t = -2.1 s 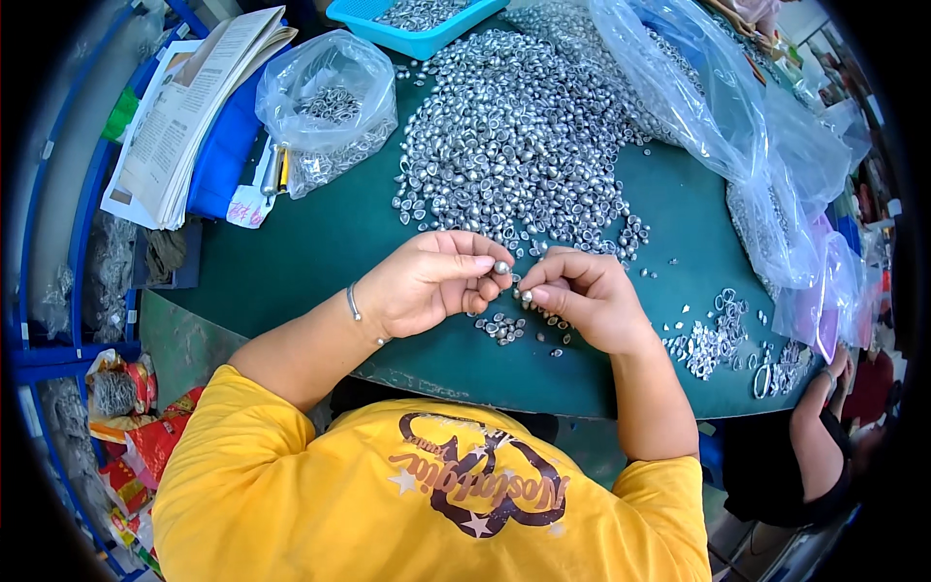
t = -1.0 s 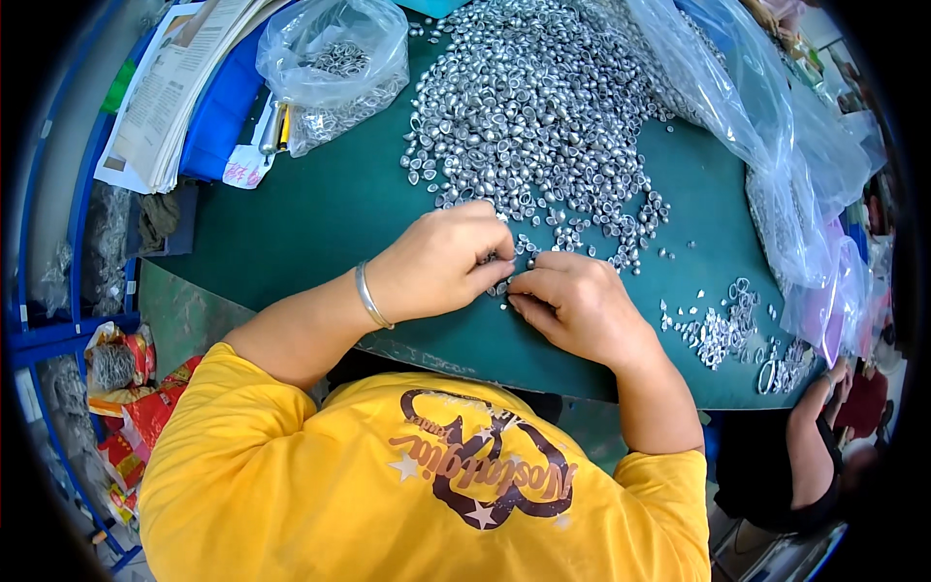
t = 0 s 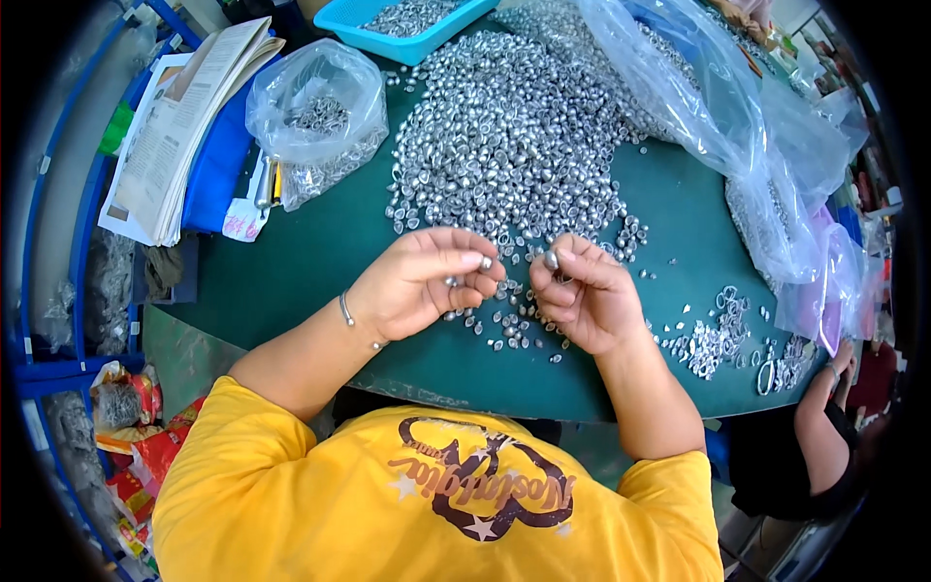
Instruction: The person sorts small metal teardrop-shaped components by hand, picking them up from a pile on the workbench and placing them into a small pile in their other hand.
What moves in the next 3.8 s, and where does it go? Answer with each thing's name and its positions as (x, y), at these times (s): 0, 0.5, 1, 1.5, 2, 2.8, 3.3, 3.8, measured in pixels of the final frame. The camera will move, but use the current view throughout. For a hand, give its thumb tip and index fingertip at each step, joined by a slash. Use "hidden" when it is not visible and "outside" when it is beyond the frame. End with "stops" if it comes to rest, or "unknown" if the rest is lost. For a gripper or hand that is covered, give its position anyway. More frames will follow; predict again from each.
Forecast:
handful of silver teardrop components: (452, 281) hidden hidden hidden (449, 284) (435, 261) (421, 263) (410, 265)
left hand: (467, 252)/(482, 248) (492, 302)/(498, 291) (484, 263)/(492, 262) (481, 266)/(496, 259) (461, 251)/(477, 255) (439, 232)/(445, 249) (444, 254)/(442, 249) (452, 274)/(450, 267)
right hand: (567, 250)/(566, 258) (540, 302)/(539, 294) (519, 337)/(523, 326) (548, 272)/(534, 271) (604, 223)/(589, 240) (582, 257)/(560, 251) (525, 290)/(522, 289) (480, 296)/(485, 290)

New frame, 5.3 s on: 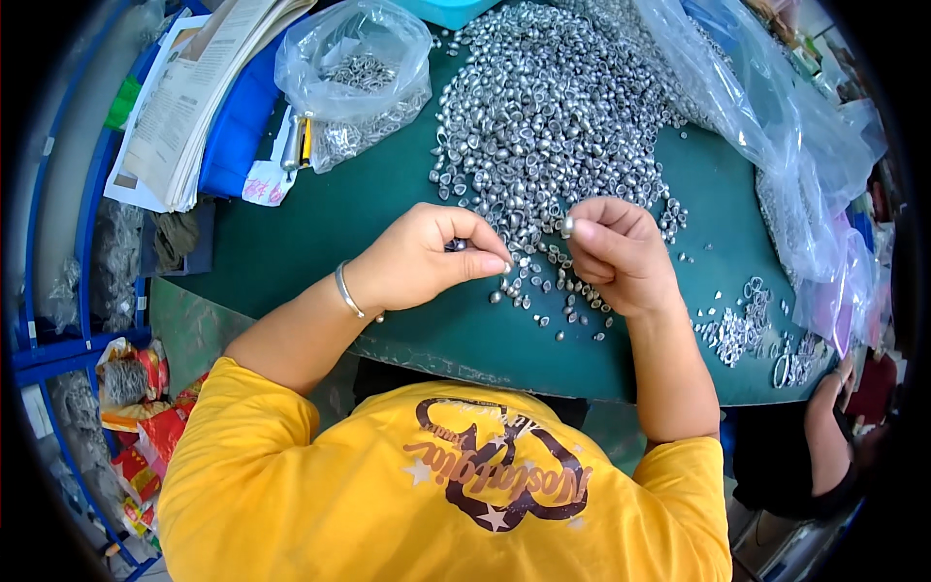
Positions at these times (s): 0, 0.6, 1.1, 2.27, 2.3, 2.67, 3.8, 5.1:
handful of silver teardrop components: (457, 244) (453, 233) hidden (464, 257) (463, 259) (464, 258) (464, 257) outside
left hand: (497, 263)/(498, 261) (467, 209)/(471, 220) (490, 295)/(496, 280) (487, 230)/(505, 231) (488, 228)/(507, 229) (489, 229)/(510, 236) (485, 230)/(499, 228) outside
right hand: (577, 225)/(567, 222) (523, 294)/(514, 280) (527, 295)/(522, 278) (533, 262)/(533, 247) (533, 261)/(533, 247) (536, 256)/(537, 242) (530, 257)/(532, 245) (598, 198)/(568, 193)

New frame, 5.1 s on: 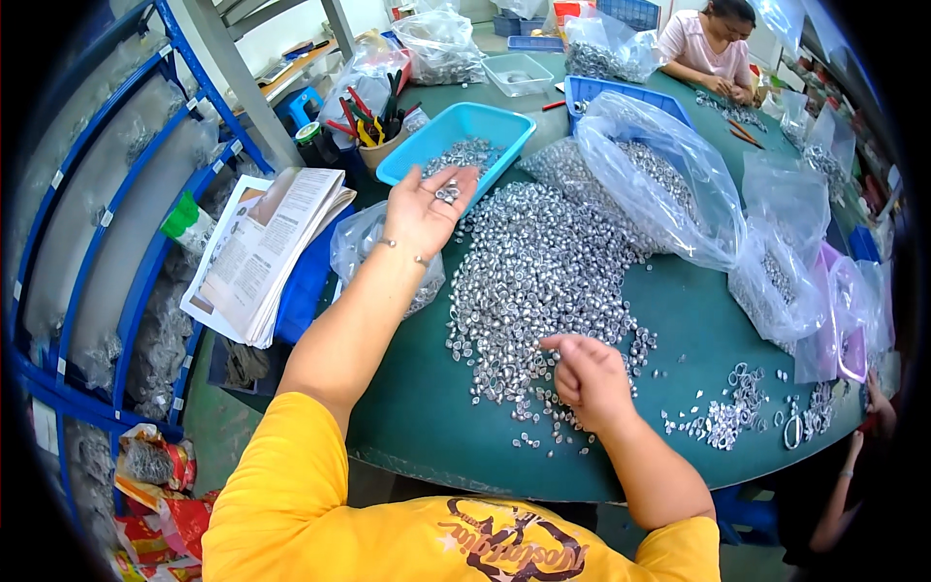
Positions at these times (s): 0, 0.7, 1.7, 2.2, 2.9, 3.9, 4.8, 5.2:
handful of silver teardrop components: (447, 191) hidden (480, 367) (479, 392) (491, 406) (499, 461) (517, 472) (517, 472)
left hand: (422, 167)/(455, 169) (440, 290)/(442, 319) (504, 377)/(504, 376) (497, 369)/(513, 362) (496, 373)/(521, 382) (531, 437)/(542, 453) (534, 462)/(550, 463) unknown
right hand: (567, 344)/(545, 344) (563, 347)/(555, 346) (540, 393)/(535, 385) (544, 376)/(541, 372) (527, 395)/(530, 391) (549, 373)/(540, 364) (547, 376)/(539, 369) (540, 374)/(541, 367)

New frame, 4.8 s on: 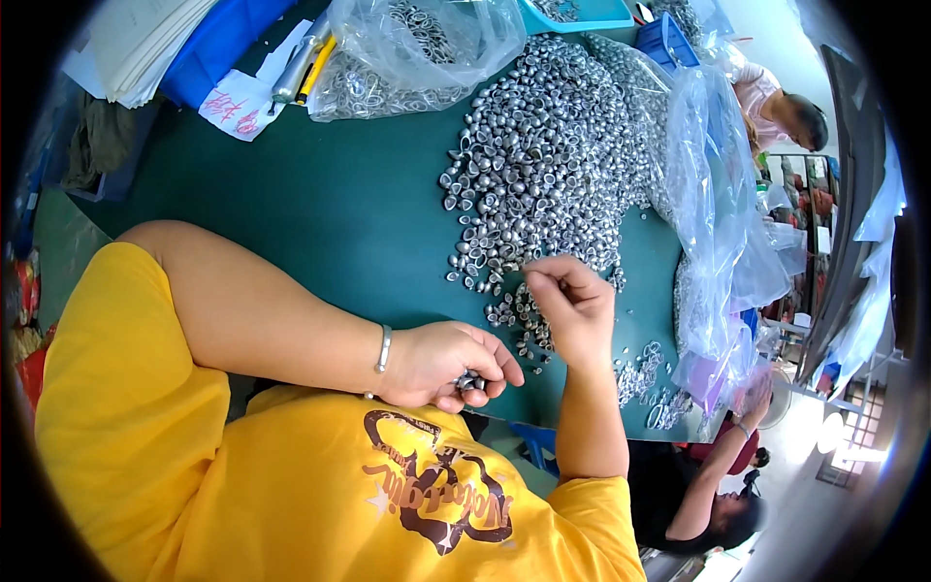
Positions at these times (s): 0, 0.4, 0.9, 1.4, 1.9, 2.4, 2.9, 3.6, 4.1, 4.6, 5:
right hand: (538, 277)/(534, 266) (523, 267)/(531, 262) (565, 273)/(551, 263) (517, 281)/(518, 268) (533, 284)/(530, 272) (554, 281)/(548, 277) (503, 276)/(504, 264) (508, 299)/(511, 291) (567, 280)/(555, 260) (573, 280)/(559, 265) (588, 262)/(579, 249)

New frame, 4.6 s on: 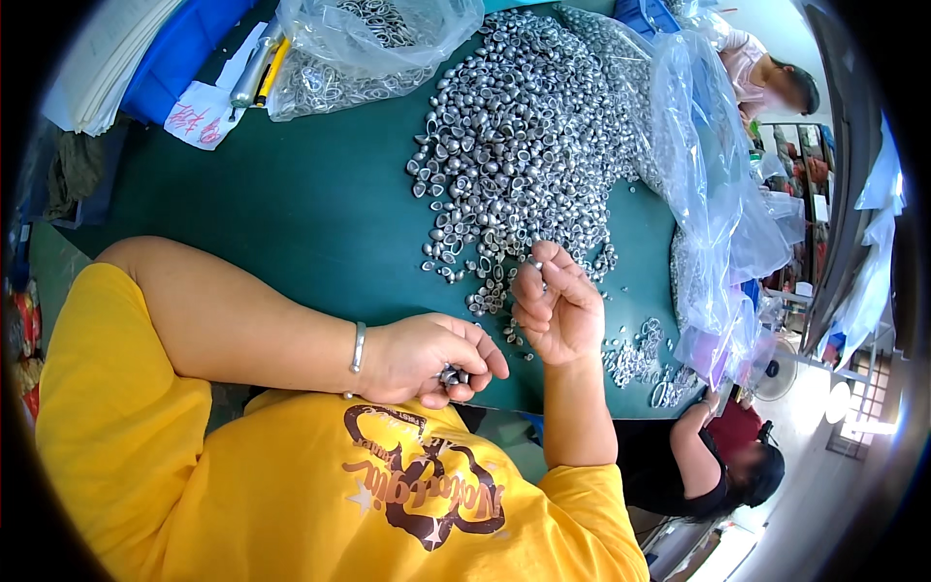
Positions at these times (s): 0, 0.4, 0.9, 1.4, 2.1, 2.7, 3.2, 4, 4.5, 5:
handful of silver teardrop components: (454, 377) (454, 374) (446, 373) (442, 370) (442, 372) (441, 370) (443, 371) (462, 344) (479, 321) (626, 163)
left hand: (481, 370)/(496, 375) (481, 366)/(497, 374) (475, 361)/(492, 371) (471, 361)/(491, 370) (471, 361)/(491, 368) (472, 362)/(492, 368) (473, 361)/(491, 368) (455, 305)/(478, 335) (481, 283)/(503, 316) (648, 121)/(668, 119)
right hand: (558, 261)/(542, 246) (572, 241)/(561, 228) (492, 232)/(497, 219) (545, 238)/(534, 225) (489, 237)/(490, 220) (560, 232)/(537, 216) (476, 249)/(480, 238) (462, 368)/(454, 356) (530, 236)/(532, 221) (535, 208)/(527, 190)

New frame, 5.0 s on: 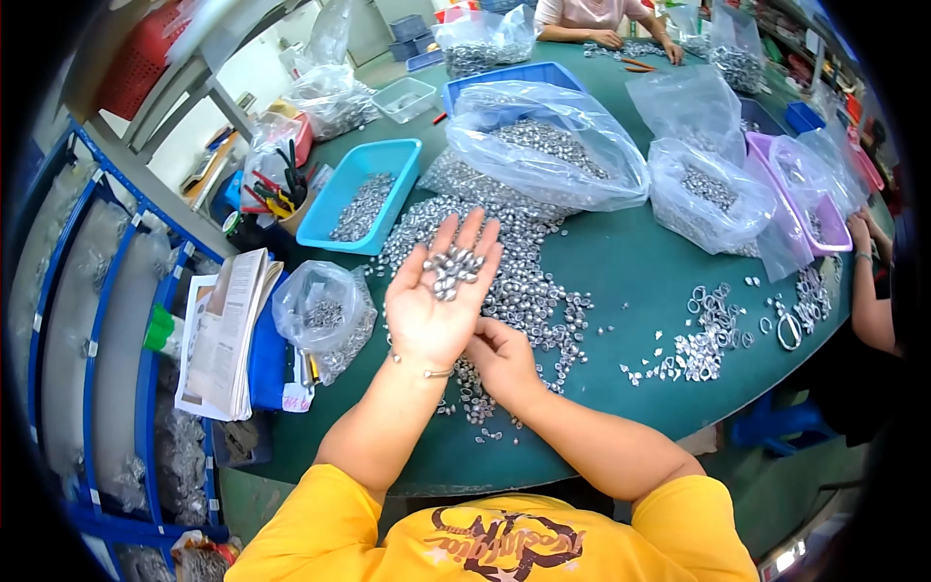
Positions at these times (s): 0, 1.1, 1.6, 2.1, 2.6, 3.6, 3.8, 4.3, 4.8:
silver teardrop component: hidden hidden hidden hidden hidden (434, 372) (443, 355) (468, 344) (473, 340)
left hand: (423, 246)/(450, 213) (501, 127)/(506, 127) (449, 412)/(447, 391) (434, 404)/(434, 395) (457, 396)/(451, 390) (431, 373)/(436, 365) (440, 356)/(444, 347) (457, 347)/(456, 340) (462, 348)/(462, 334)
right hand: (465, 336)/(455, 330) (453, 347)/(443, 343) (489, 303)/(482, 301) (478, 385)/(468, 382) (466, 371)/(461, 370) (517, 307)/(512, 300) (503, 306)/(497, 302) (479, 338)/(472, 331) (478, 340)/(473, 322)

